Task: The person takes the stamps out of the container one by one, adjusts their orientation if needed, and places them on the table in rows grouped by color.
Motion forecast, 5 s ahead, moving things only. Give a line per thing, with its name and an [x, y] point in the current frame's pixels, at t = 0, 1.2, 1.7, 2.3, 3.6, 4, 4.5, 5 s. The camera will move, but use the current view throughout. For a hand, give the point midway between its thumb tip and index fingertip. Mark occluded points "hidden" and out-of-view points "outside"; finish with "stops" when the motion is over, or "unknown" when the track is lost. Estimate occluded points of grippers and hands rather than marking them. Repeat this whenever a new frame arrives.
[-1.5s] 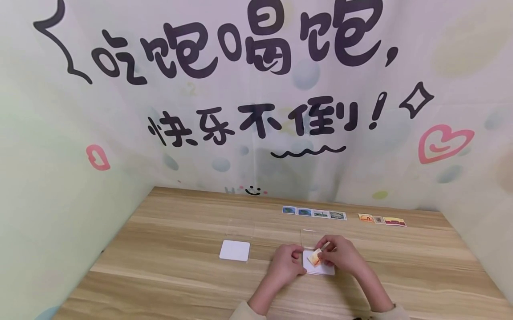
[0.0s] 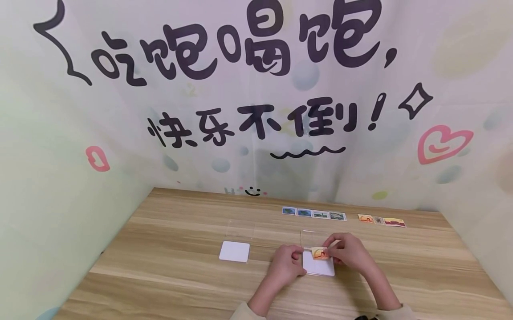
orange postage stamp: [320, 254] [328, 246] [335, 243] [345, 240] [353, 238] [354, 236] [355, 234] [355, 232]
right hand: [324, 250] [332, 243] [339, 240] [349, 237] [359, 236] [360, 234] [359, 230] [361, 229]

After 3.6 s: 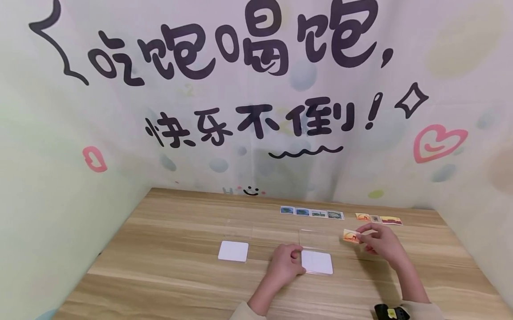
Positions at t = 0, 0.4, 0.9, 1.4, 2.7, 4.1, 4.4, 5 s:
orange postage stamp: [351, 236] [352, 234] [352, 232] [353, 230] [356, 223] [355, 217] stops
right hand: [356, 234] [357, 232] [357, 229] [358, 227] [361, 220] [359, 214] stops

